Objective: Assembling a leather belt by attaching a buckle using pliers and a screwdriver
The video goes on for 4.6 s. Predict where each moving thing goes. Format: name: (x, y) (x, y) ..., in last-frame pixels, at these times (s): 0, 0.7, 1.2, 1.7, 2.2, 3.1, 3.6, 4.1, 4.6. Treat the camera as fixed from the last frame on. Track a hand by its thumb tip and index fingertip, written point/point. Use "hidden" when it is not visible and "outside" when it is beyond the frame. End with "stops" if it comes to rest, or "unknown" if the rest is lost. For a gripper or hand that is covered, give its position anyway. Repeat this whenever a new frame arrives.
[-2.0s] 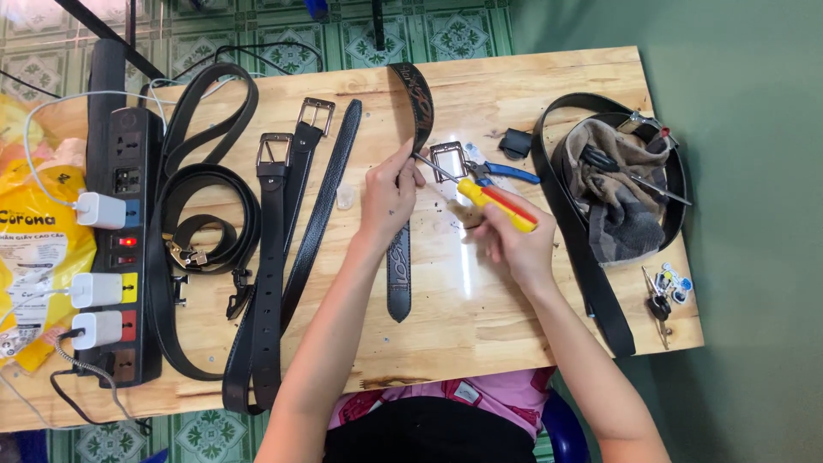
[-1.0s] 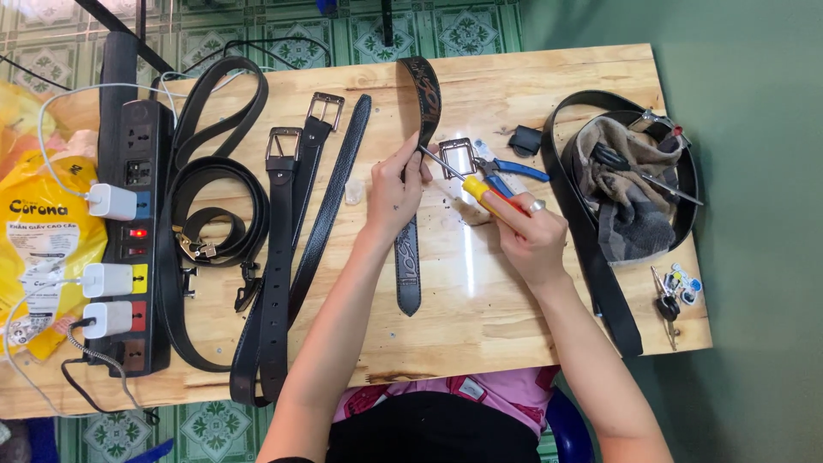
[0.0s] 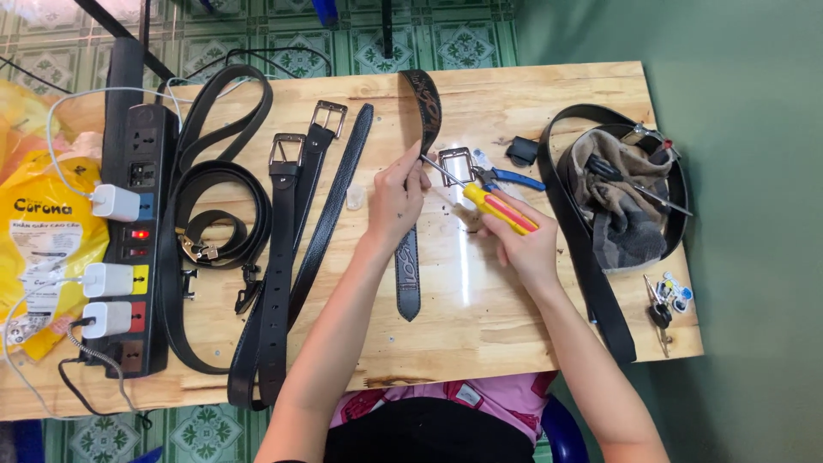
black embossed leather belt strap: (419, 175) (420, 174) (421, 178) (448, 188) (451, 192) (472, 201) (461, 199) stops
left hand: (414, 165)/(423, 141) (413, 165)/(424, 144) (414, 168)/(425, 147) (460, 189)/(461, 160) (465, 187)/(465, 162) (466, 202)/(459, 173) (457, 183)/(455, 179) (450, 175)/(453, 181) (455, 180)/(455, 173)
right hand: (485, 219)/(492, 187) (473, 221)/(487, 193) (472, 222)/(477, 204) (477, 217)/(481, 196) (478, 209)/(488, 186) (477, 212)/(479, 187) (479, 213)/(484, 184) (483, 211)/(487, 186) (490, 206)/(491, 185)

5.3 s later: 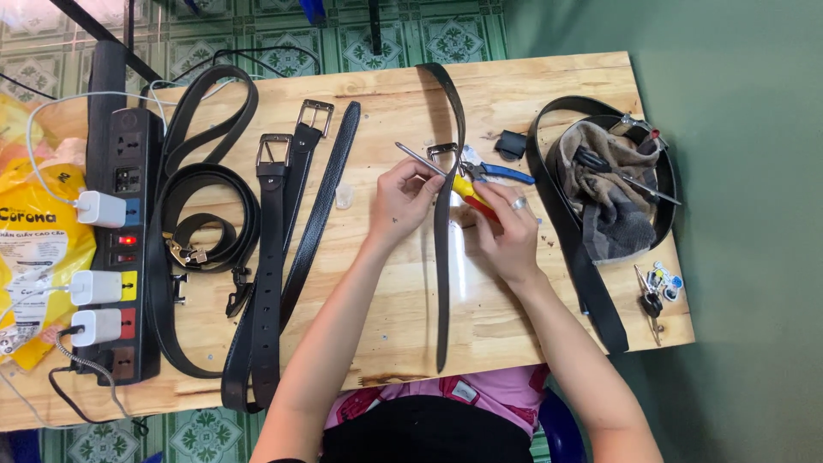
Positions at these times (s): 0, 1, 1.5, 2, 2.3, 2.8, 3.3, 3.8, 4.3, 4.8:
yellow and red screwdriver: (462, 186) (472, 190) (465, 192) (469, 192) (465, 197) (463, 204) (461, 198) (459, 192) (454, 188) (463, 182)
left hand: (443, 174)/(440, 177) (442, 181)/(433, 147) (438, 181)/(413, 139) (447, 184)/(429, 135) (446, 181)/(424, 126) (442, 191)/(436, 135) (445, 183)/(433, 140) (448, 175)/(432, 147) (443, 173)/(422, 156) (431, 165)/(406, 137)
right hand: (471, 204)/(474, 183) (471, 209)/(471, 181) (466, 207)/(468, 183) (469, 208)/(471, 183) (466, 214)/(465, 189) (465, 224)/(460, 197) (464, 216)/(466, 188) (465, 210)/(467, 186) (466, 205)/(461, 188) (470, 203)/(472, 183)

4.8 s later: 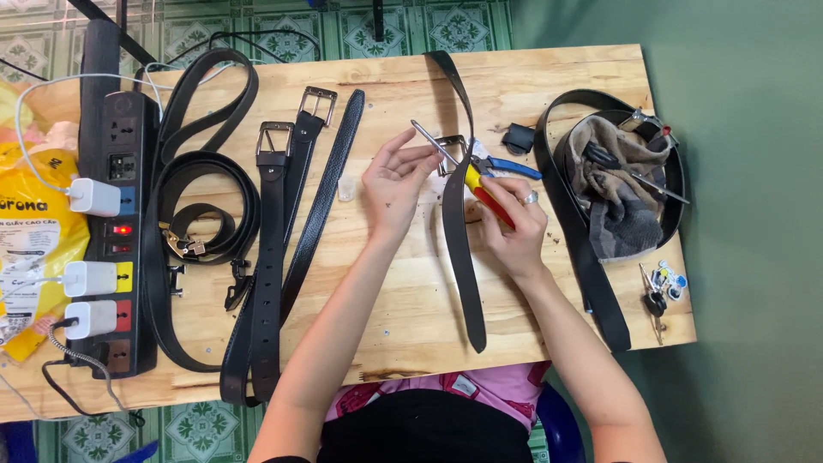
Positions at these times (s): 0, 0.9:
left hand: (438, 159)/(413, 129) (455, 173)/(418, 118)

